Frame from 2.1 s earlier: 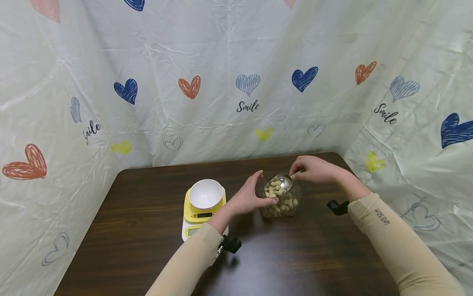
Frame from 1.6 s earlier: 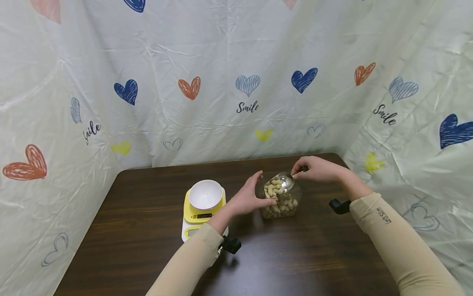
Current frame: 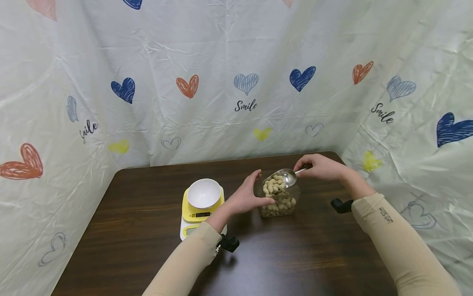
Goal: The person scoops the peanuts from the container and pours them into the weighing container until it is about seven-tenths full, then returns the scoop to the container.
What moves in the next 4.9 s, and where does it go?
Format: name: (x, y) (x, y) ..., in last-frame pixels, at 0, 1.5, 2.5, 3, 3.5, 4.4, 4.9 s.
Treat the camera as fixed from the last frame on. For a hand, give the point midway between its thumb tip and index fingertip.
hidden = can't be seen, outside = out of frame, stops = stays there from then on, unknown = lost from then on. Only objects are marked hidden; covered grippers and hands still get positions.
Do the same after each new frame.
metal scoop: (285, 178) (289, 173) (271, 171) (251, 173) (236, 172) (223, 175) (221, 174)
left hand: (274, 184) (269, 182) (215, 184) (205, 191) stops
right hand: (303, 173) (309, 168) (291, 166) (270, 168) (255, 167) (240, 169) (238, 167)

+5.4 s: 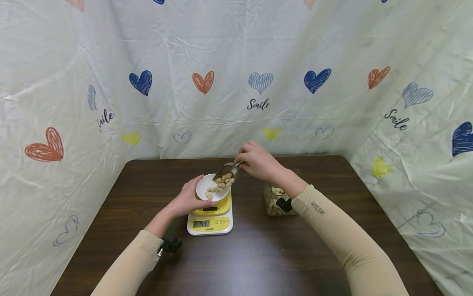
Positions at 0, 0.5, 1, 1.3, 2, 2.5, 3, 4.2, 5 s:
metal scoop: (228, 173) (230, 171) (242, 167) (252, 166) (285, 162) (296, 167) (294, 173) (286, 183) (287, 187)
left hand: (214, 189) (214, 189) (214, 189) (214, 189) (217, 181) (252, 182) (276, 185) (282, 183) (283, 183)
right hand: (244, 165) (246, 164) (261, 160) (272, 161) (307, 158) (319, 163) (313, 168) (300, 179) (301, 182)

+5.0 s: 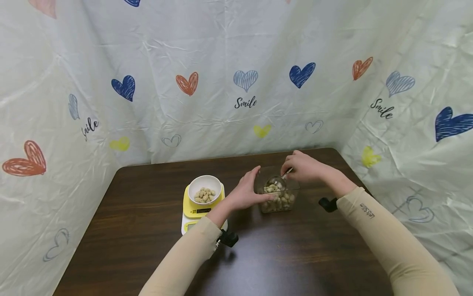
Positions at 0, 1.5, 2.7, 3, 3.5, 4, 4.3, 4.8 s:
metal scoop: (277, 183) (280, 178) (281, 177) (282, 174) (289, 170) (288, 169) (286, 168) (277, 167)
left hand: (272, 180) (273, 181) (273, 181) (273, 181) (274, 181) (273, 181) (269, 180) (239, 180)
right hand: (291, 177) (297, 171) (298, 170) (300, 166) (306, 163) (307, 164) (306, 163) (298, 162)

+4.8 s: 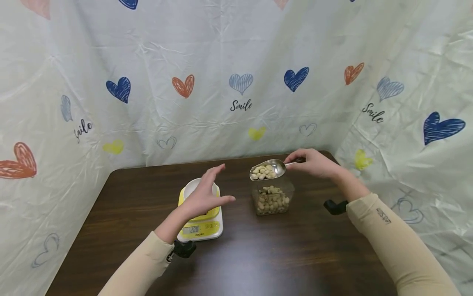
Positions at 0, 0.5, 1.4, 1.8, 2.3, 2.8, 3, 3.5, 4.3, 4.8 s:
metal scoop: (272, 169) (258, 170) (229, 176) (225, 176) (223, 176) (223, 174) (223, 174) (231, 172) (269, 163) (279, 167)
left hand: (235, 182) (203, 185) (198, 193) (200, 194) (200, 194) (200, 194) (200, 194) (200, 194) (212, 182) (245, 184)
right hand: (293, 165) (279, 166) (249, 172) (244, 172) (240, 170) (240, 168) (241, 169) (250, 166) (290, 158) (300, 161)

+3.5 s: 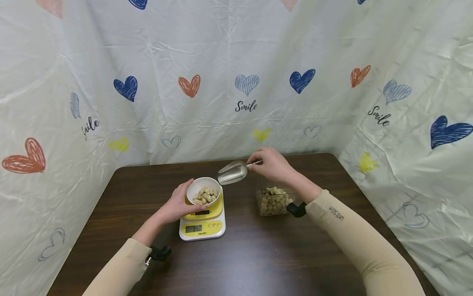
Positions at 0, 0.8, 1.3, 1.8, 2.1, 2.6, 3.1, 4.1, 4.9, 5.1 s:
metal scoop: (235, 172) (273, 164) (284, 168) (281, 175) (278, 180) (275, 182) (278, 188) (280, 183) stops
left hand: (204, 193) (217, 181) (250, 184) (268, 185) (272, 183) stops
right hand: (254, 167) (294, 159) (305, 162) (300, 170) (294, 173) (287, 178) (290, 184) (294, 175) stops

